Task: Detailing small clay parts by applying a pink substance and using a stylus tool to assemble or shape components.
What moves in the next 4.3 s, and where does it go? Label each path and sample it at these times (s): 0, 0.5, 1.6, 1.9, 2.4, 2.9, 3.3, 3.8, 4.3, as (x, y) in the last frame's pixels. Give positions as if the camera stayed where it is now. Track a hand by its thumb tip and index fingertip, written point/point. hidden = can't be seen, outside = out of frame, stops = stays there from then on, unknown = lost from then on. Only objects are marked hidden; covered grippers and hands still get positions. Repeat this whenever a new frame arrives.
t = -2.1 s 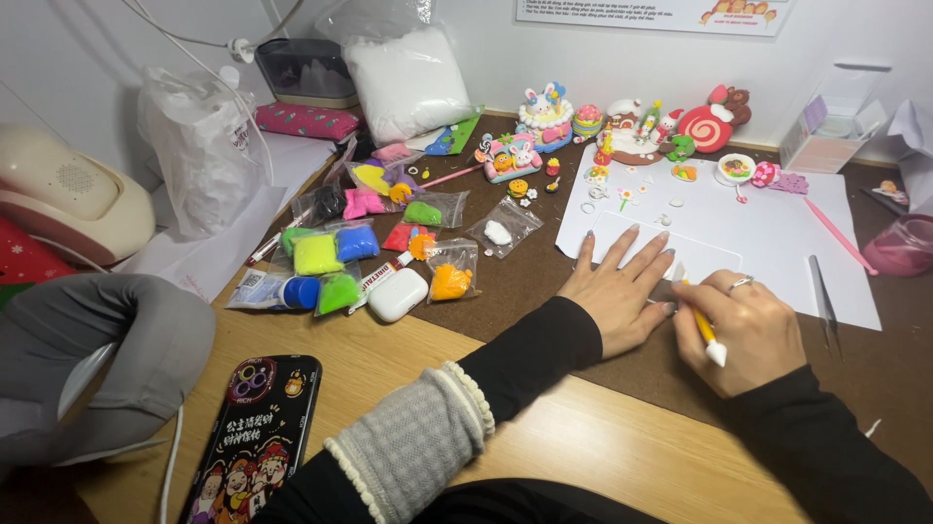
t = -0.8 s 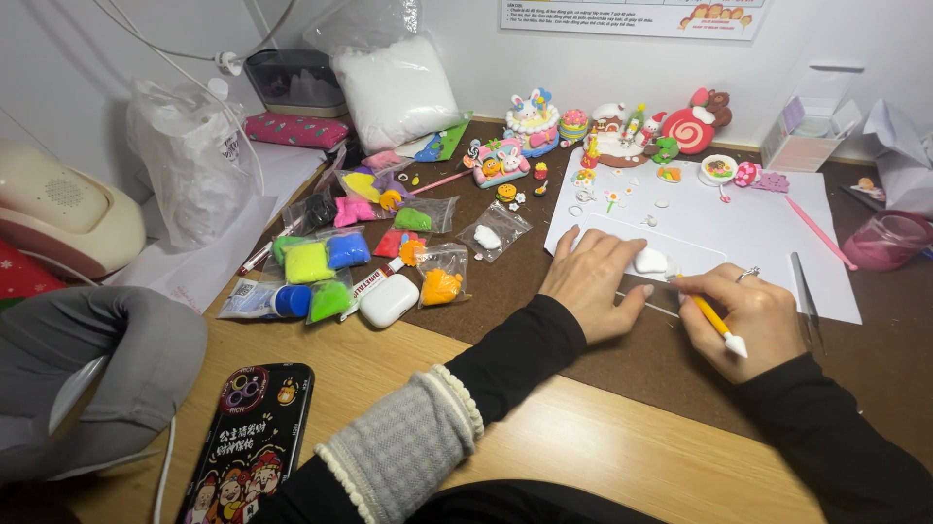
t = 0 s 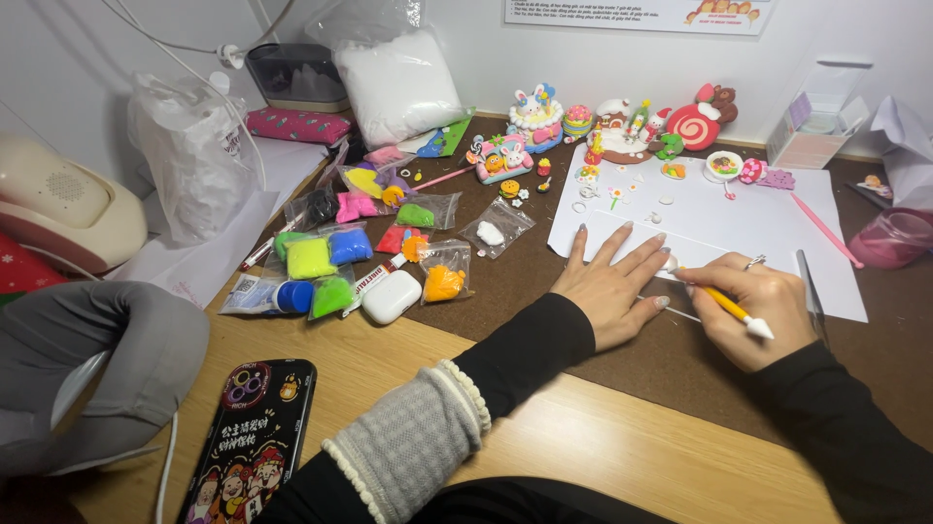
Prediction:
yellow sculpting tool with white tips: (722, 300) (713, 301) (693, 310) (690, 306) (688, 301) (687, 300) (675, 301) (686, 328) (684, 325)
left hand: (665, 300)/(666, 253) (667, 301)/(663, 250) (651, 288)/(658, 248) (652, 289)/(659, 249) (651, 289)/(661, 249) (649, 289)/(659, 246) (649, 288)/(660, 250) (658, 305)/(660, 248) (658, 310)/(661, 249)
right hand: (699, 287)/(680, 276) (694, 288)/(677, 278) (682, 299)/(686, 297) (677, 295)/(684, 294) (677, 290)/(685, 291) (676, 291)/(684, 289) (667, 291)/(676, 294) (673, 315)/(679, 316) (672, 314)/(674, 314)

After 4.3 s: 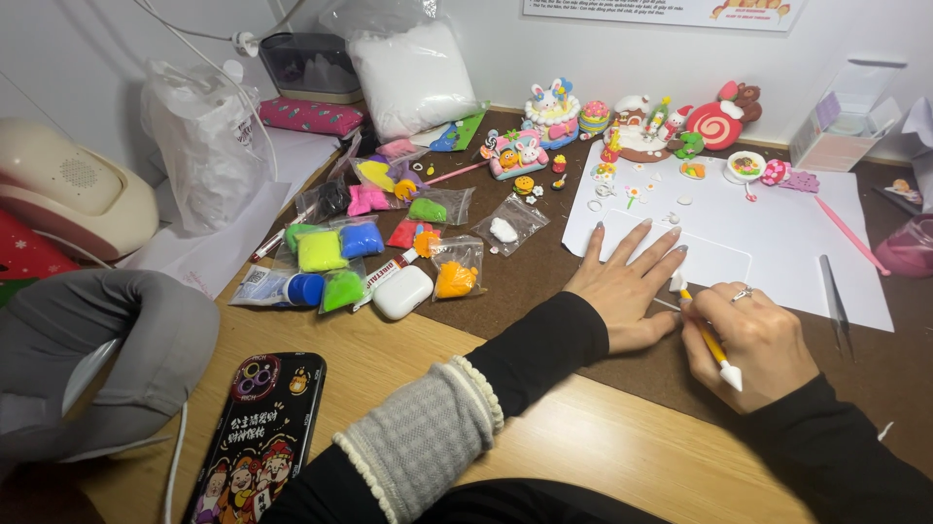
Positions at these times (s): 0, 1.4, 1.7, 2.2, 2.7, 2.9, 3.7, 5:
yellow sculpting tool with white tips: (706, 332) (835, 226) (842, 189) (738, 232) (748, 226) (738, 228) (758, 223) (770, 223)
left hand: (678, 315)/(683, 252) (665, 294)/(671, 239) stops
right hand: (693, 320)/(696, 320) (812, 252)/(863, 193) (828, 252)/(812, 210) (721, 231)/(720, 268) (724, 224)/(724, 251) (716, 229)/(713, 244) (743, 227)/(729, 224) (743, 224)/(749, 234)

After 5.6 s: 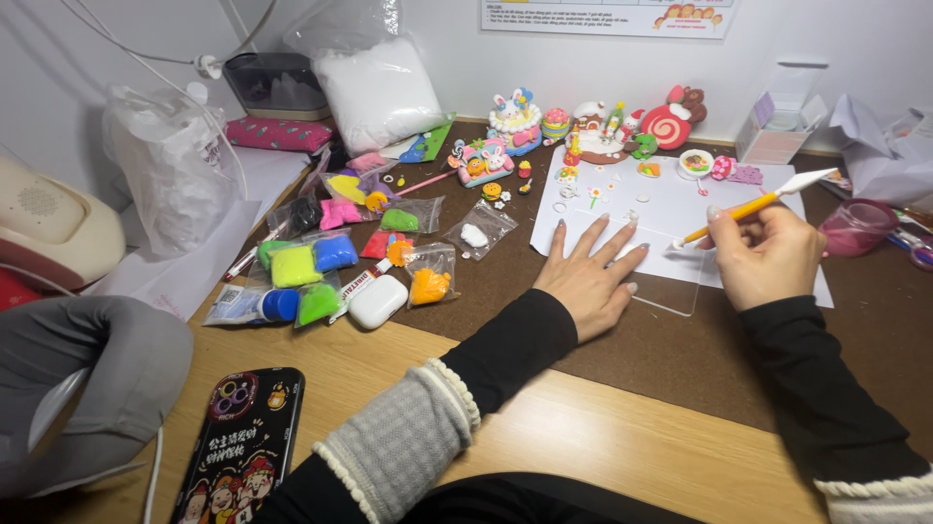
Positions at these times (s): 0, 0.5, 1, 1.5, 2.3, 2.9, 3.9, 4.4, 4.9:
yellow sculpting tool with white tips: (739, 213) (730, 214) (726, 215) (726, 213) (723, 213) (739, 209) (705, 230) (709, 240) (709, 248)
white clay piece: (634, 259) (634, 259) (634, 259) (634, 259) (634, 259) (634, 264) (644, 249) (645, 244) (660, 247)
left hand: (631, 284)/(644, 248) (632, 288)/(648, 252) (634, 287)/(653, 250) (633, 288)/(640, 243) (633, 288)/(638, 237) (638, 280)/(652, 234) (643, 234)/(628, 259) (638, 236)/(639, 239) (659, 255)/(657, 219)
right hand: (718, 211)/(722, 220) (712, 218)/(715, 220) (714, 213)/(714, 219) (714, 215)/(715, 221) (709, 215)/(712, 228) (721, 210)/(722, 222) (663, 238)/(657, 251) (656, 247)/(656, 254) (669, 237)/(665, 265)

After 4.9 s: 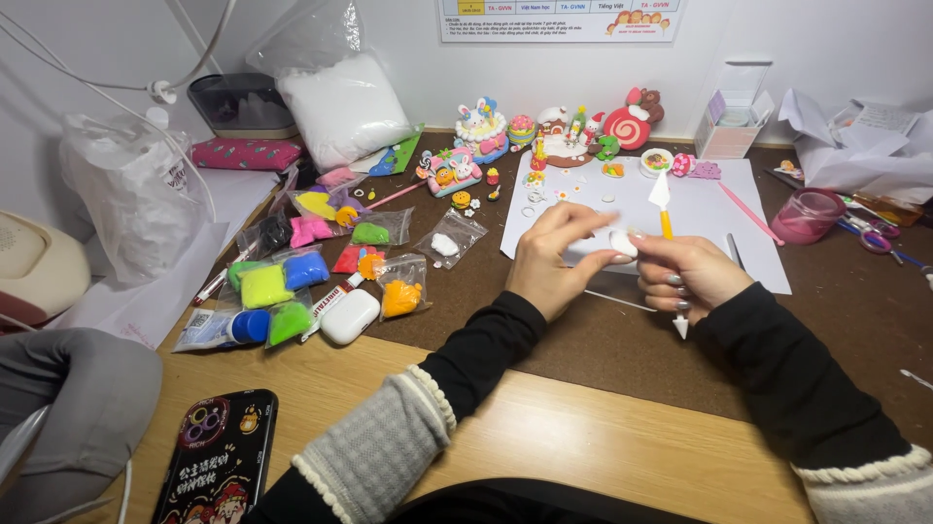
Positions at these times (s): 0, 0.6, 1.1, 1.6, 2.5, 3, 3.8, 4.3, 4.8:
yellow sculpting tool with white tips: (669, 242) (662, 240) (659, 235) (688, 237) (694, 216) (695, 215) (690, 218) (693, 228) (691, 217)
white clay piece: (622, 243) (615, 237) (611, 237) (596, 228) (597, 228) (596, 230) (598, 232) stops
left hand: (622, 251)/(617, 217) (607, 228)/(614, 234) (605, 227)/(612, 234) (586, 220)/(601, 222) (599, 245)/(601, 220) (599, 247)/(601, 222) (587, 230)/(604, 228) stops
right hand: (631, 234)/(630, 261) (616, 252)/(621, 262) (621, 233)/(617, 262) (686, 197)/(647, 233) (678, 200)/(671, 211) (685, 195)/(668, 209) (659, 220)/(659, 212) (666, 239)/(670, 225) (661, 214)/(664, 215)

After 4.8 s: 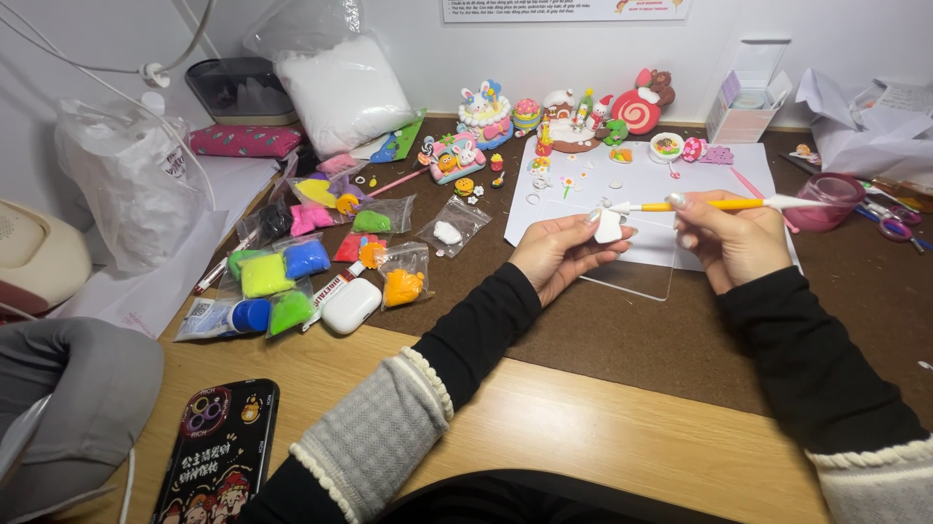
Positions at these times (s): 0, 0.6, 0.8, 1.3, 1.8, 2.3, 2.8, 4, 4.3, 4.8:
yellow sculpting tool with white tips: (706, 205) (696, 216) (693, 218) (700, 209) (698, 220) (722, 196) (710, 202) (697, 206) (702, 209) (705, 206)
left hand: (597, 220)/(616, 223) (591, 220)/(604, 210) (590, 219)/(605, 209) (601, 224)/(618, 219) (592, 218)/(608, 212) (604, 229)/(621, 225) (605, 223)/(608, 220) (604, 245)/(617, 216) (605, 248)/(620, 216) (610, 253)/(625, 222)
right hand: (673, 202)/(676, 203) (681, 206)/(662, 207) (672, 213)/(663, 213) (685, 193)/(670, 208) (679, 227)/(670, 214) (724, 171)/(697, 191) (714, 170)/(686, 197) (679, 205)/(670, 200) (688, 220)/(682, 209) (684, 208)/(677, 206)

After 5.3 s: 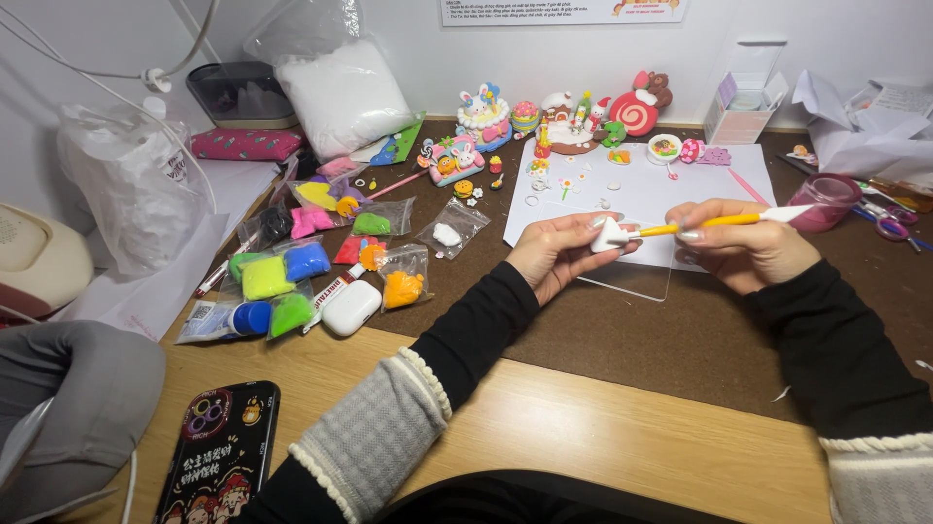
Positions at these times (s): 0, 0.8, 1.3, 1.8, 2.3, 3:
yellow sculpting tool with white tips: (703, 224) (706, 215) (706, 222) (709, 237) (742, 196) (693, 265)
white clay piece: (606, 236) (610, 244) (611, 245) (607, 240) (598, 231) (591, 249)
right hand: (692, 238)/(679, 224) (692, 225)/(680, 211) (699, 235)/(681, 219) (704, 259)/(697, 245) (739, 171)/(726, 185) (713, 218)/(724, 225)

